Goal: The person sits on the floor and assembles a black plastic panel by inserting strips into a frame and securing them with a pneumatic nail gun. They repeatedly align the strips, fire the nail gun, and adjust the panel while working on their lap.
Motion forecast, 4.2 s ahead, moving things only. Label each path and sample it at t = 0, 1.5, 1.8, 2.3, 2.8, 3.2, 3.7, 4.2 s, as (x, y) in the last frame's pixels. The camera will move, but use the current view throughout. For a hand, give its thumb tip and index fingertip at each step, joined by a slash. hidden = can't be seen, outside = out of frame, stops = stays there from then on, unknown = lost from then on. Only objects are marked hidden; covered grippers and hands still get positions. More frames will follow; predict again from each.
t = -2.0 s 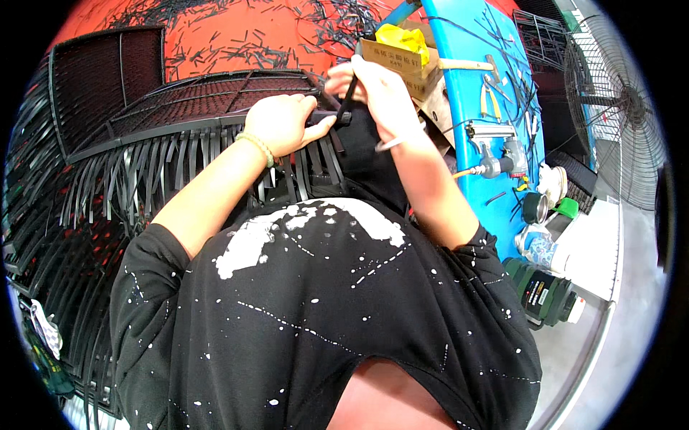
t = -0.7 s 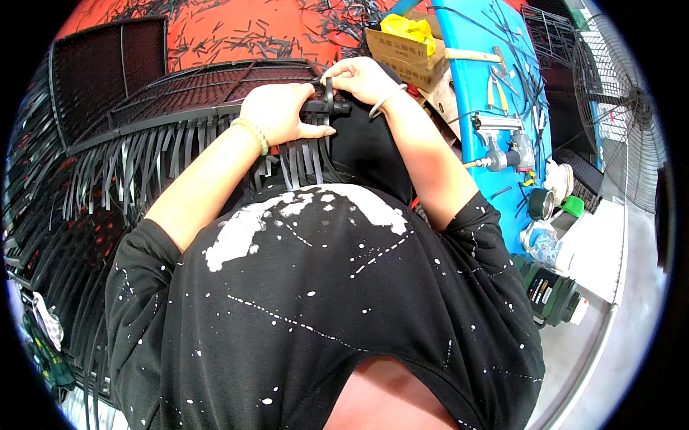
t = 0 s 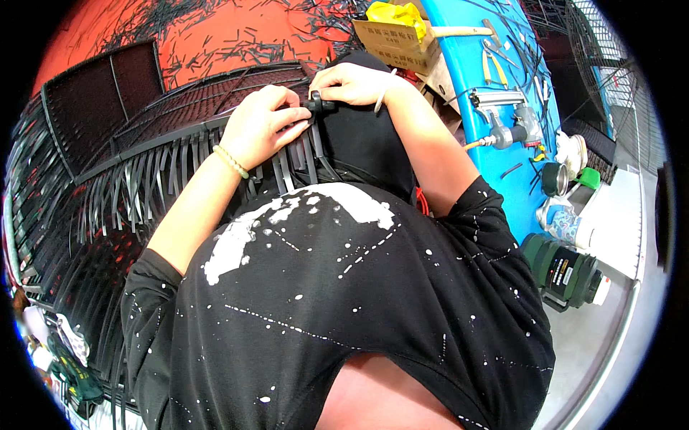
black woven panel with fringed frame: (196, 120) (216, 118) (208, 121) (201, 125) (192, 107) (222, 45) outside (221, 6)
short black plastic strip: (315, 101) (303, 120) (306, 127) (318, 120) (284, 82) (338, 8) outside outside
left hand: (301, 126)/(303, 112) (303, 127)/(301, 121) (298, 137)/(303, 125) (304, 133)/(315, 116) (293, 94)/(297, 88) (347, 23)/(341, 22) outside outside/(346, 1)
right hand: (318, 98)/(315, 99) (311, 132)/(313, 120) (314, 137)/(319, 131) (329, 130)/(330, 119) (320, 106)/(318, 82) (357, 50)/(362, 29) (362, 13)/outside (312, 74)/(314, 54)

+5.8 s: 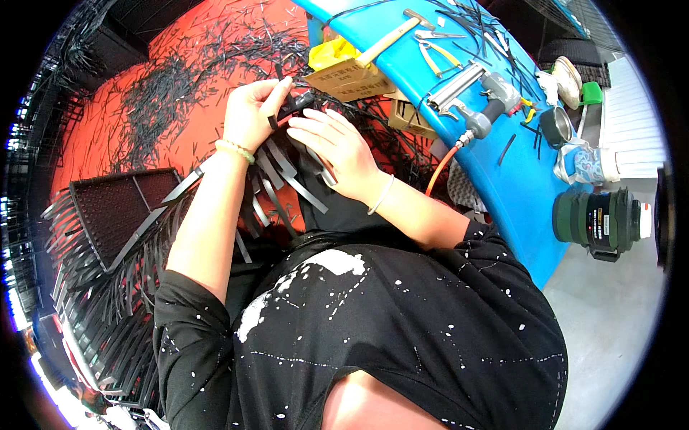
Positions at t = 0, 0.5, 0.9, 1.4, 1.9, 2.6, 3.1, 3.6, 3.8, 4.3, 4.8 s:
gray pneumatic nail gun: (482, 99) (482, 99) (481, 99) (489, 98) (495, 96) (337, 145) (333, 146) (329, 156) (328, 155) (322, 149) (324, 145)
short black plastic strip: (276, 112) (278, 107) (274, 105) hidden hidden (278, 100) (270, 105) (270, 102) (270, 101) (266, 94) (263, 92)
left hand: (288, 84)/(290, 91) (291, 82)/(291, 88) (291, 79)/(292, 87) (294, 79)/(293, 88) (293, 75)/(291, 83) (287, 75)/(289, 83) (286, 75)/(288, 83) (286, 73)/(288, 82) (285, 71)/(288, 80) (282, 66)/(286, 75) (280, 65)/(285, 76)
right hand: (314, 152)/(293, 130) (468, 89)/(464, 91) (494, 103)/(489, 123) (496, 87)/(488, 93) (497, 88)/(495, 88) (349, 174)/(347, 129) (350, 175)/(345, 131) (342, 180)/(342, 138) (340, 177)/(342, 137) (338, 169)/(339, 134) (338, 169)/(340, 133)

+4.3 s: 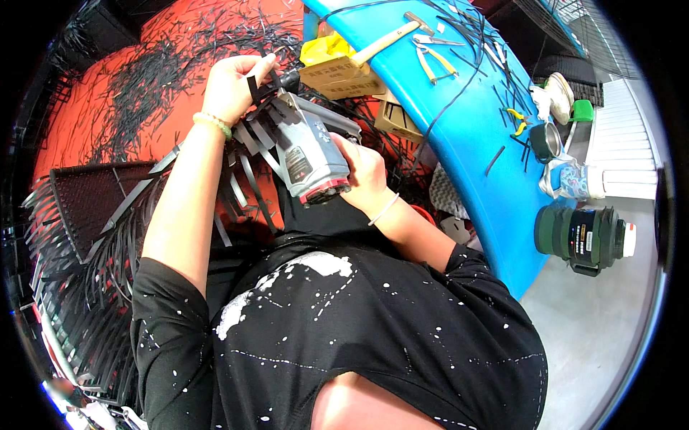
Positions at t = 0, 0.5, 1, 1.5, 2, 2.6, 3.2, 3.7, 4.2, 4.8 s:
black woven panel with fringed frame: (164, 168) (161, 172) (173, 180) (173, 193) (180, 190) (186, 183) (188, 180) (188, 179) (182, 181) (178, 217)
gray pneumatic nail gun: (308, 148) (309, 144) (446, 106) (461, 107) (474, 110) (481, 106) stops
yellow-handled cutting pliers: (431, 59) (431, 59) (431, 59) (431, 59) (431, 59) (427, 52) (337, 94) (331, 98) (333, 92) (403, 52)
short black plastic strip: (254, 86) (251, 84) (267, 104) (269, 119) (290, 88) (291, 90) (292, 92) (291, 92) (265, 77) hidden
left hand: (274, 59)/(276, 68) (272, 57)/(276, 69) (283, 76)/(283, 86) (282, 87)/(286, 92) (309, 111)/(298, 87) (306, 127)/(278, 116) (305, 123)/(284, 98) (300, 116)/(287, 93) (278, 98)/(276, 96) (283, 91)/(282, 91)
right hand: (323, 170)/(326, 134) (323, 169)/(328, 132) (435, 110)/(434, 105) (478, 104)/(468, 107) (497, 90)/(505, 92) (421, 64)/(452, 65) (359, 107)/(361, 63) (357, 106)/(347, 64) (360, 104)/(355, 64) (363, 51)/(371, 35)

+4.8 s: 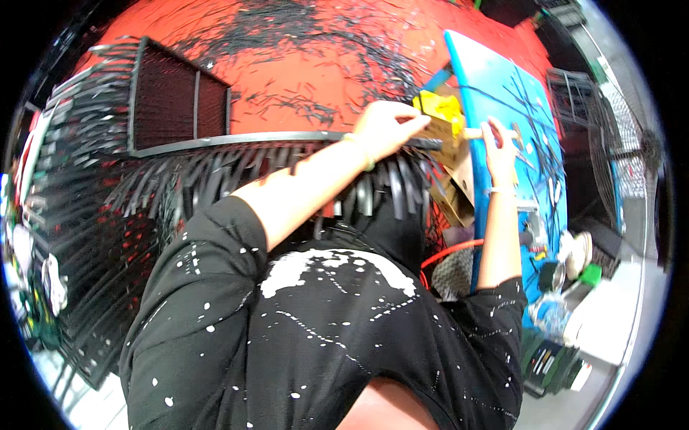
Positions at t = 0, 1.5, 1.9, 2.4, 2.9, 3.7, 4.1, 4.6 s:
black woven panel with fringed frame: (264, 145) (249, 153) (270, 152) (278, 153) stops
short black plastic strip: hidden (289, 132) (283, 146) (286, 146) (284, 146) (281, 145) stops
left hand: (425, 121)/(419, 119) (244, 139)/(248, 117) (264, 154)/(269, 137) (266, 159)/(271, 144) (267, 158)/(270, 145) stops
right hand: (478, 131)/(489, 123) (312, 131)/(319, 142) (297, 145)/(310, 158) (303, 149)/(325, 154) (304, 149)/(301, 139) (302, 155)/(294, 144) stops

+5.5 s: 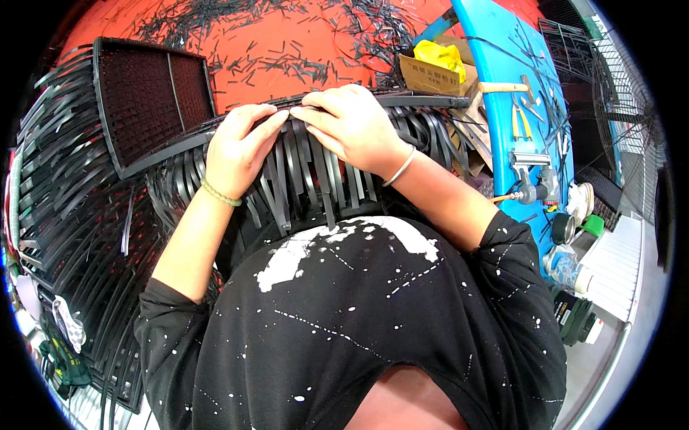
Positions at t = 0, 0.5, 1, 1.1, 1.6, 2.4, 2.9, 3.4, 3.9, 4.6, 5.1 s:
black woven panel with fringed frame: (289, 118) (292, 119) (291, 118) (299, 119) (288, 121) (288, 129) (284, 139) (285, 138) (285, 138) (285, 137) (276, 126)
gray pneumatic nail gun: (536, 177) (536, 177) (536, 177) (536, 177) (534, 176) (480, 102) (323, 158) (328, 150) (338, 144) (342, 141) (321, 158)
short black plastic strip: (291, 112) (304, 110) (283, 108) (286, 112) (297, 110) (306, 110) (306, 111) (306, 110) (306, 110) (306, 111) (296, 111)
left hand: (275, 131)/(285, 113) (275, 131)/(284, 114) (261, 129)/(273, 113) (256, 128)/(266, 112) (272, 129)/(281, 111) (285, 128)/(287, 113) (288, 128)/(291, 114) (288, 129)/(291, 114) (288, 129)/(293, 114) (288, 129)/(291, 114) (276, 125)/(271, 111)
right hand: (314, 131)/(300, 113) (471, 98)/(480, 72) (554, 199)/(553, 207) (550, 199)/(542, 210) (553, 182)/(538, 184) (513, 141)/(518, 117) (440, 153)/(405, 108) (436, 151)/(409, 105) (446, 154)/(423, 106) (439, 148)/(420, 103) (432, 155)/(399, 112)

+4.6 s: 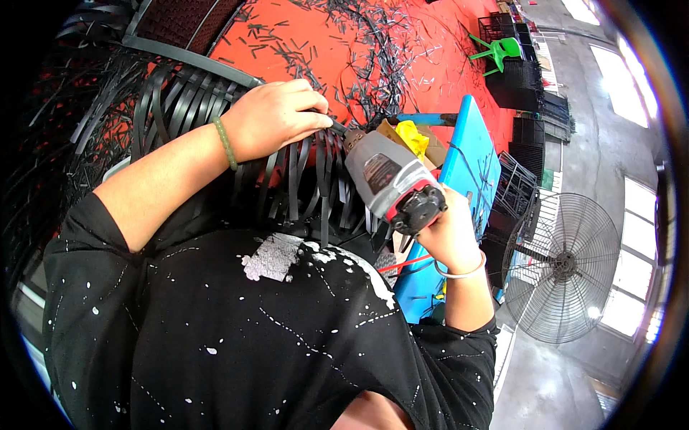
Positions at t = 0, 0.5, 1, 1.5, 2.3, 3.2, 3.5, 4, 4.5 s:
black woven panel with fringed frame: (304, 133) (300, 119) (294, 125) (289, 121) (286, 124) (312, 124) (312, 124) (305, 121) (263, 107)
gray pneumatic nail gun: (392, 183) (385, 188) (378, 176) (372, 169) (371, 165) (486, 236) (466, 263) (429, 274) (427, 278)
short black plastic strip: (338, 128) (327, 120) (325, 117) hidden hidden hidden hidden hidden hidden
left hand: (310, 129)/(325, 120) (303, 118)/(306, 103) (310, 112)/(306, 104) (307, 112)/(310, 105) (306, 114)/(309, 108) (291, 119)/(310, 108) (290, 113)/(300, 102) (279, 112)/(273, 90) (208, 81)/(206, 57)
right hand: (407, 218)/(416, 180) (406, 221)/(407, 179) (397, 215)/(403, 173) (394, 210)/(399, 164) (393, 210)/(400, 163) (460, 249)/(465, 254) (458, 266)/(461, 259) (436, 278)/(432, 273) (432, 276)/(424, 291)

